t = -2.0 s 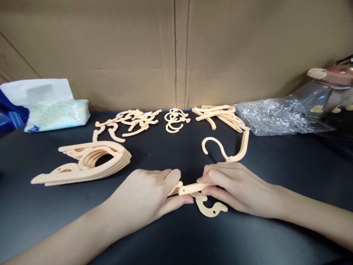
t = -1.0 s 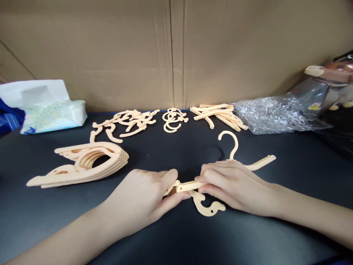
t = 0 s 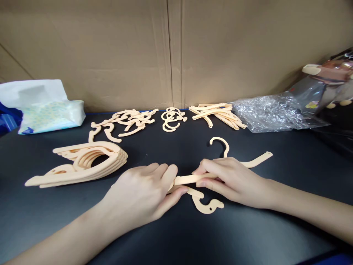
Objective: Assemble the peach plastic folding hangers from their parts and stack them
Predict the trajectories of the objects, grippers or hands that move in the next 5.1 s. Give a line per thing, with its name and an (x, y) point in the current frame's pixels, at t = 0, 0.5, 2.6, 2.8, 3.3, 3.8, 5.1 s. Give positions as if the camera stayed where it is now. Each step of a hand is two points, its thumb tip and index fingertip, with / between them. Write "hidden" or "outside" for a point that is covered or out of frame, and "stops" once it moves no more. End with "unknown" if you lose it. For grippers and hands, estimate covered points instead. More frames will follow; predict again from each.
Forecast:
peach folding hanger: (225, 157) (214, 158) (185, 146) (185, 148) (185, 179) (157, 174) (136, 176)
peach hanger clip piece: (197, 201) (197, 201) (197, 201) (197, 201) (199, 198) (222, 156) (212, 171)
left hand: (182, 183)/(166, 187) (161, 177)/(169, 175) (163, 165)/(165, 163) (161, 164)/(164, 162) (158, 163)/(160, 168) (164, 164)/(163, 159) (180, 187)/(192, 178)
right hand: (199, 182)/(201, 184) (206, 170)/(205, 164) (241, 242)/(235, 264) (215, 236)/(213, 234) (215, 176)/(213, 184) (229, 153)/(219, 153) (215, 167)/(217, 176)

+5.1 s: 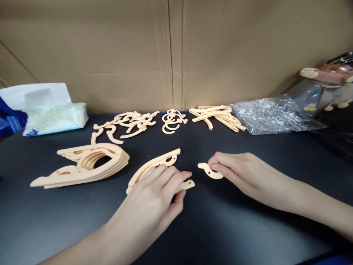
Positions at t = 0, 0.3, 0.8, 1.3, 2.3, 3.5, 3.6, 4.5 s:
peach folding hanger: (138, 177) (138, 180) (139, 178) (139, 177) (138, 163) (145, 173) (145, 173) (148, 172)
peach hanger clip piece: (212, 172) (214, 181) (208, 187) (205, 188) (207, 213) (206, 187) (206, 188) (206, 192)
left hand: (181, 188)/(192, 179) (186, 194)/(188, 196) (184, 189)/(185, 193) (184, 189)/(185, 194) (179, 178)/(185, 174) (184, 184)/(188, 189) (184, 186)/(188, 191) (186, 188)/(192, 190)
right hand: (215, 168)/(217, 177) (207, 191)/(207, 184) (205, 194)/(204, 193) (205, 196)/(195, 193) (210, 214)/(196, 191) (206, 195)/(203, 202) (207, 196)/(203, 201) (203, 198)/(198, 187)

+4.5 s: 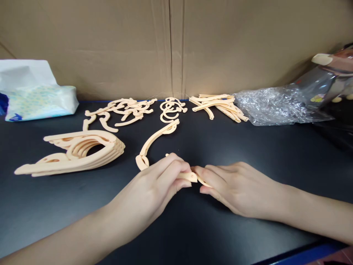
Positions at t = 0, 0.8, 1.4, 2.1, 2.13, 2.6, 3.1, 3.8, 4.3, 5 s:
peach folding hanger: (143, 162) (170, 192) (180, 173) (190, 176) (201, 181) (227, 178) (209, 185) (206, 182) (201, 182) (195, 179)
peach hanger clip piece: (204, 183) (213, 170) (207, 152) hidden hidden hidden hidden hidden hidden hidden
left hand: (184, 178)/(190, 181) (187, 189)/(186, 175) (177, 175)/(184, 164) (176, 176)/(183, 156) (174, 175)/(184, 156) (183, 186)/(187, 160) (179, 194)/(194, 160) (183, 194)/(189, 190) (182, 199)/(185, 192) (179, 189)/(188, 166)
right hand: (201, 188)/(196, 177) (213, 173)/(210, 173) (223, 153)/(210, 156) (224, 154)/(214, 160) (225, 151)/(215, 159) (220, 142)/(217, 143) (214, 198)/(195, 165) (211, 192)/(202, 190) (209, 188)/(195, 181) (207, 210)/(196, 164)

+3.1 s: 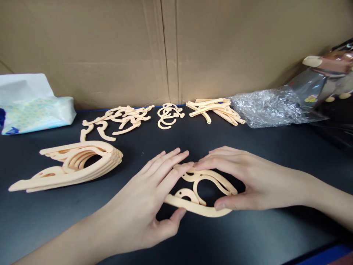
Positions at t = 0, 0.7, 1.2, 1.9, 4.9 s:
peach folding hanger: (210, 193) (206, 190) (201, 189) (195, 187) hidden
left hand: (179, 203)/(193, 167) (183, 203)/(189, 199) (183, 209)/(185, 201) (179, 198)/(187, 174) unknown
right hand: (215, 206)/(194, 172) (212, 200)/(203, 198) (209, 196)/(196, 189) (208, 219)/(195, 172) (204, 185)/(189, 168)

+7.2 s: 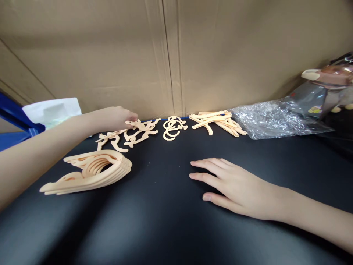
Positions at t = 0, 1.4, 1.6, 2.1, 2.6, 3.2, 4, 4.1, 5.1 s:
peach hanger clip piece: (132, 123) (184, 200) (180, 205) (181, 209) (182, 210) (181, 211) stops
peach hanger clip piece: (141, 126) (197, 172) (194, 178) (195, 186) stops
peach hanger hook: hidden hidden hidden hidden (171, 130) (169, 130) (190, 171) stops
left hand: (135, 123)/(134, 127) (193, 183)/(187, 177) (186, 183)/(187, 174) (183, 184)/(187, 180) (181, 183)/(179, 187) (181, 182)/(180, 186) (174, 167)/(183, 158) (176, 169)/(181, 166) (176, 170)/(180, 167)
right hand: (205, 197)/(191, 179) (213, 158)/(203, 142) (210, 172)/(196, 162) (206, 165)/(197, 162) (174, 134)/(174, 135) (176, 132)/(176, 136) (198, 172)/(195, 172) (198, 173)/(195, 172) (208, 138)/(212, 139)

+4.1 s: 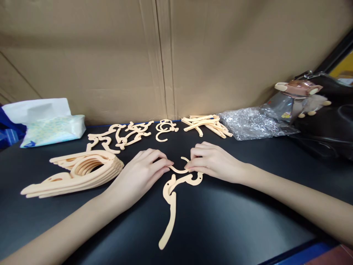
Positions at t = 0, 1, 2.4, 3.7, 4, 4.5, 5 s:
peach curved hanger arm: hidden (197, 142) (196, 165) (190, 163) (190, 156) (175, 153) (174, 170)
peach curved hanger arm: hidden (201, 140) (181, 157) stops
left hand: (168, 168)/(173, 165) (168, 168)/(172, 166) (168, 173)/(174, 172) (161, 161)/(168, 162) (161, 161)/(165, 150) (161, 158)/(164, 156) (172, 172)/(171, 167)
right hand: (188, 170)/(186, 171) (199, 139)/(202, 140) (209, 127)/(210, 125) (194, 174)/(194, 166) (196, 162)/(191, 158) (190, 160)/(187, 155) (184, 164)/(185, 172)

